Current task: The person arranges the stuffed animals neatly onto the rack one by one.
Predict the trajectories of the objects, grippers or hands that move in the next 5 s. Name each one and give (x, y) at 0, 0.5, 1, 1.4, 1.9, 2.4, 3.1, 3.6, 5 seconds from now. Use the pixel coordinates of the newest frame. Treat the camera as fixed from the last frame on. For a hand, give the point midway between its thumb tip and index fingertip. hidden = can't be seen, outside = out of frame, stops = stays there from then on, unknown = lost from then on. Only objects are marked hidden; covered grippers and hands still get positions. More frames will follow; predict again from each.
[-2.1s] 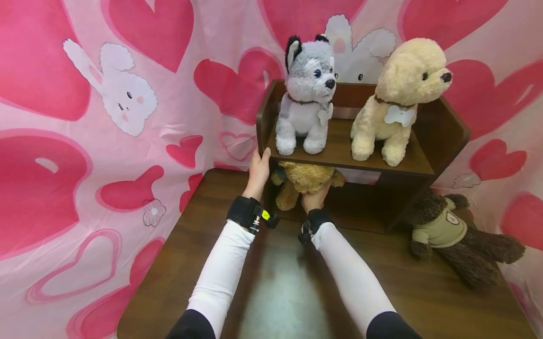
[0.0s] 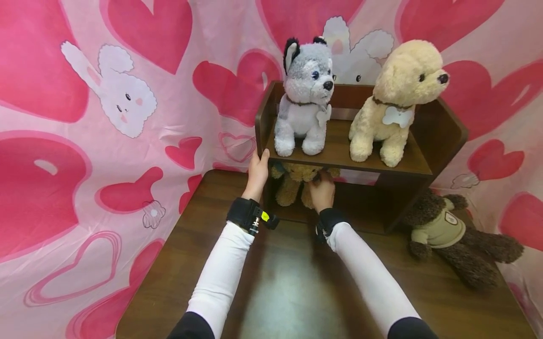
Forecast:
right hand: (315, 176) (313, 179) (312, 181) (309, 188) (309, 196) (310, 206) (313, 221) (319, 231) (340, 234)

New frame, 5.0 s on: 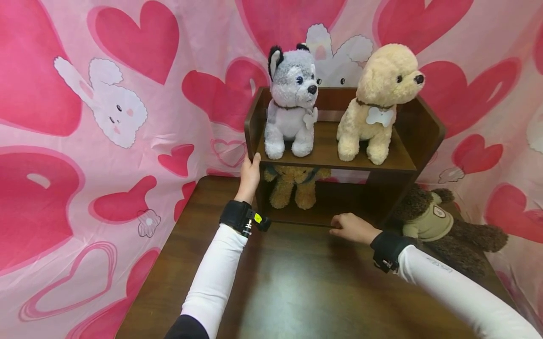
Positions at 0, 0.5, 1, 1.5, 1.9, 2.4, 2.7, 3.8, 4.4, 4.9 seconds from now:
right hand: (332, 232) (342, 233) (352, 236) (363, 239) (367, 240) (373, 241) (376, 240) (388, 237) (399, 237) (407, 233)

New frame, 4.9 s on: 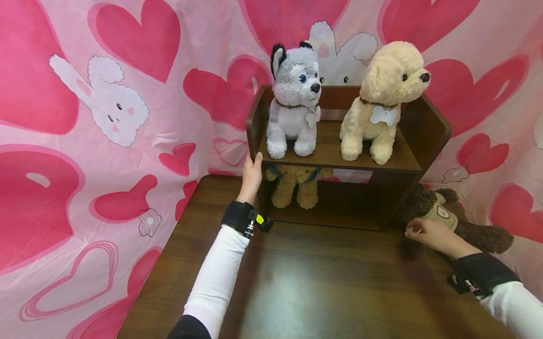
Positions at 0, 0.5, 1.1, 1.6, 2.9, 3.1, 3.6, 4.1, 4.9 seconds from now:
right hand: (410, 234) (417, 232) (423, 230) (430, 223) (443, 211) (444, 210) (446, 209) (445, 210) (442, 213)

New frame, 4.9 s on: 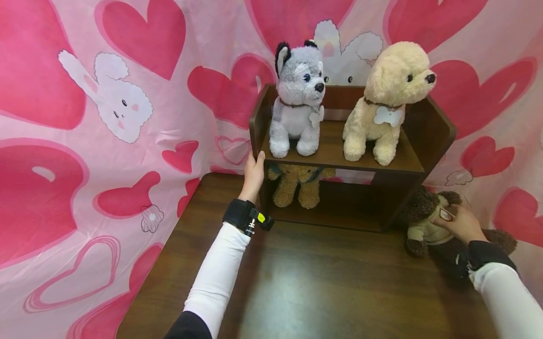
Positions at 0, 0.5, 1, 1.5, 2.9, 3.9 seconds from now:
right hand: (444, 215) (443, 216) (439, 215) (434, 215) (431, 222) (431, 219)

